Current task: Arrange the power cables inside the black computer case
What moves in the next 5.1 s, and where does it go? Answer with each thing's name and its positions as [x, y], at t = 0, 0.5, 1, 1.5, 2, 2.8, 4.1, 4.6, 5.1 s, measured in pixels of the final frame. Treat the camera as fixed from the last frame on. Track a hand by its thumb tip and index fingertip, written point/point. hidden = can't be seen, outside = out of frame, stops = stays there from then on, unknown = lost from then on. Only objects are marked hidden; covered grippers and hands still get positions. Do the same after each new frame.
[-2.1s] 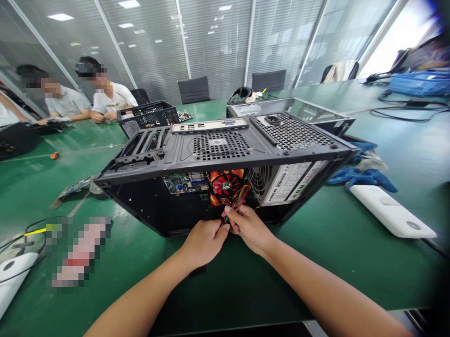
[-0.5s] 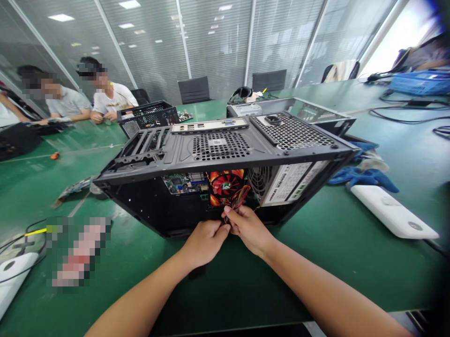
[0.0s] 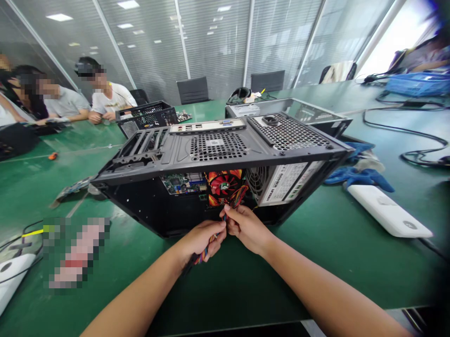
left hand: [229, 221]/[218, 244] [228, 224]/[219, 239] [225, 220]/[219, 239] [228, 225]/[218, 240] [229, 227]/[221, 241] [229, 227]/[222, 241] [232, 226]/[227, 241] stops

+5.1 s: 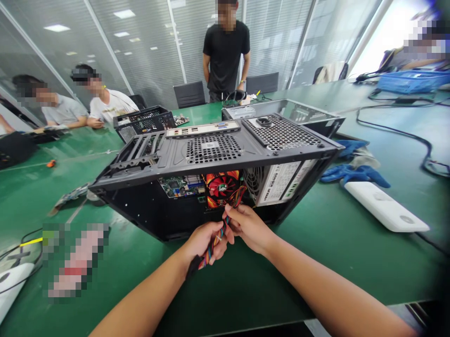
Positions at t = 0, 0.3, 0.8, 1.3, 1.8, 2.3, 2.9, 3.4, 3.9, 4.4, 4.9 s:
left hand: [224, 220]/[230, 242] [230, 226]/[228, 241] [231, 224]/[227, 240] [226, 223]/[231, 242] [233, 227]/[228, 245] [228, 222]/[222, 242] [232, 227]/[223, 245] [228, 225]/[221, 246] [225, 221]/[225, 245] [226, 230]/[220, 247] [228, 228]/[220, 247]

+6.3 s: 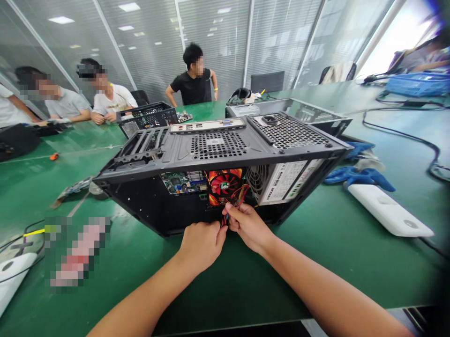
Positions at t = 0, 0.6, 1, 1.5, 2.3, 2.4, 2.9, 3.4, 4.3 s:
left hand: [223, 228]/[218, 238] [228, 225]/[220, 244] [224, 228]/[219, 240] [227, 223]/[229, 246] [228, 229]/[226, 244] [228, 228]/[226, 243] [228, 225]/[227, 241] [228, 227]/[225, 243] [226, 222]/[226, 246]

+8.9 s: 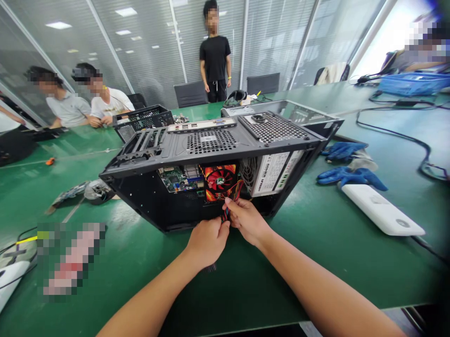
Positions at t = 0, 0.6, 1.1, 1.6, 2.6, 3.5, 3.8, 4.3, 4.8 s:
left hand: [227, 222]/[224, 234] [228, 222]/[224, 238] [227, 217]/[230, 238] [226, 222]/[221, 235] [228, 217]/[234, 237] [232, 220]/[227, 239] [223, 222]/[218, 230] [231, 220]/[226, 239] [224, 222]/[218, 234]

